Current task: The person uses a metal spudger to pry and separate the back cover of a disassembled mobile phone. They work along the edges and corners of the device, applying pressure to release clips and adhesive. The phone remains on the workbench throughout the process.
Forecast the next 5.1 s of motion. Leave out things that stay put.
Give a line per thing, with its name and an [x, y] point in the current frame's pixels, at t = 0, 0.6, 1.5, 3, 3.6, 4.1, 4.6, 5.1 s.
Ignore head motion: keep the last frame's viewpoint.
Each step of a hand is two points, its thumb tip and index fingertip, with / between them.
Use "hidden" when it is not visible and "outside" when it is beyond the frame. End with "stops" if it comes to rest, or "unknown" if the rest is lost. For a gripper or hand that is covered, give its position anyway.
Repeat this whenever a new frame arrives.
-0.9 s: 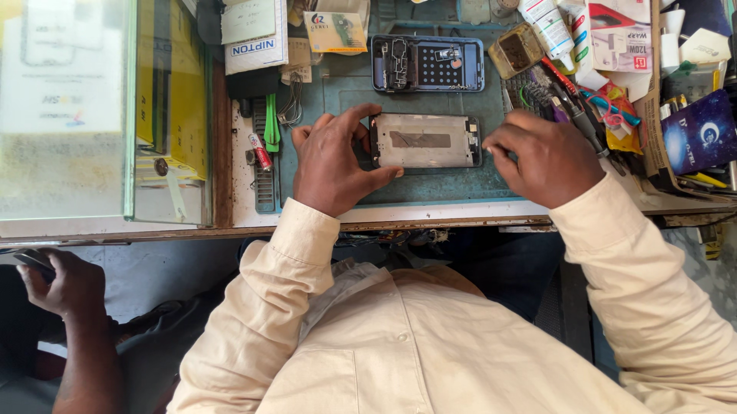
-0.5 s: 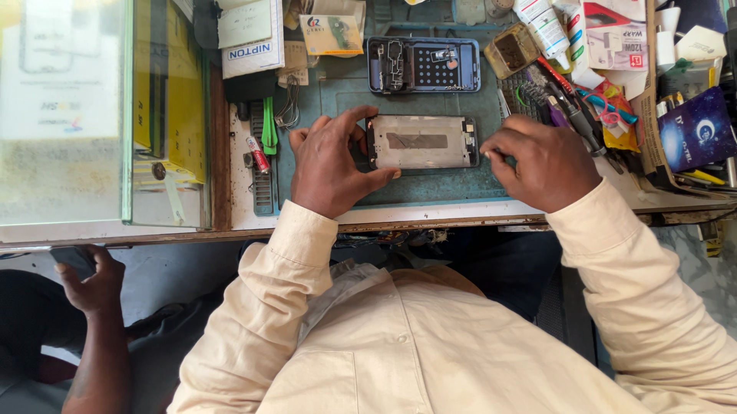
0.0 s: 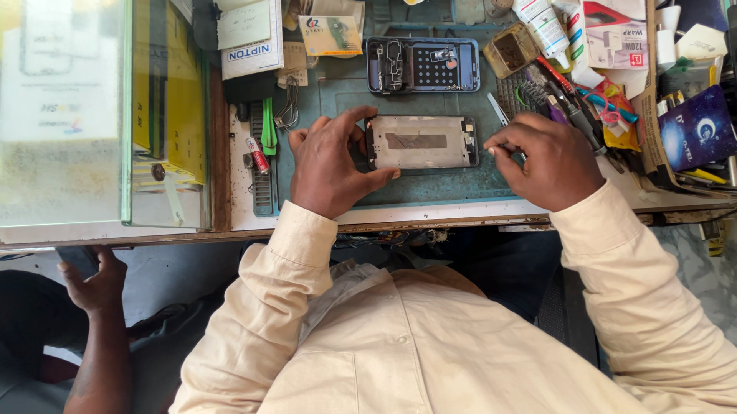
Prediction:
thin metal spudger: [500, 113] [496, 107] [483, 124] [483, 119] [482, 119] hidden hidden hidden
right hand: [493, 153]/[493, 148] [487, 138]/[490, 135] [486, 124]/[486, 122] [484, 122]/[483, 115] [484, 121]/[485, 117] [480, 120]/[476, 111] [480, 117]/[482, 86] [465, 114]/[473, 87]

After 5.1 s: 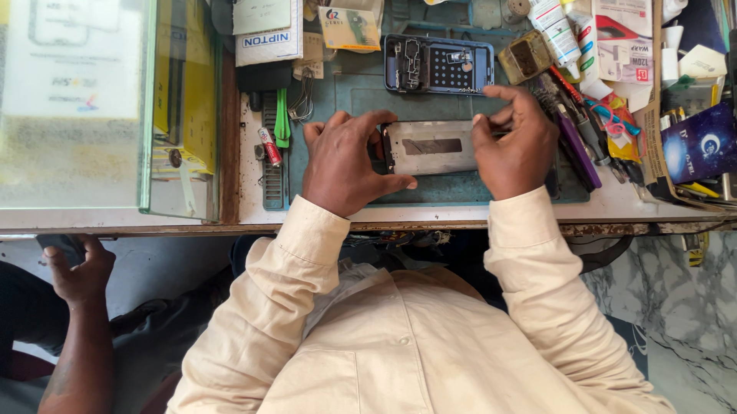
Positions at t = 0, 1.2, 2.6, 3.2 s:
left hand: [414, 189]/[394, 119] [408, 193]/[384, 94] [411, 192]/[393, 126] [420, 204]/[392, 145]
right hand: [477, 117]/[487, 90] [411, 121]/[417, 105] [471, 118]/[485, 102] [470, 125]/[492, 98]

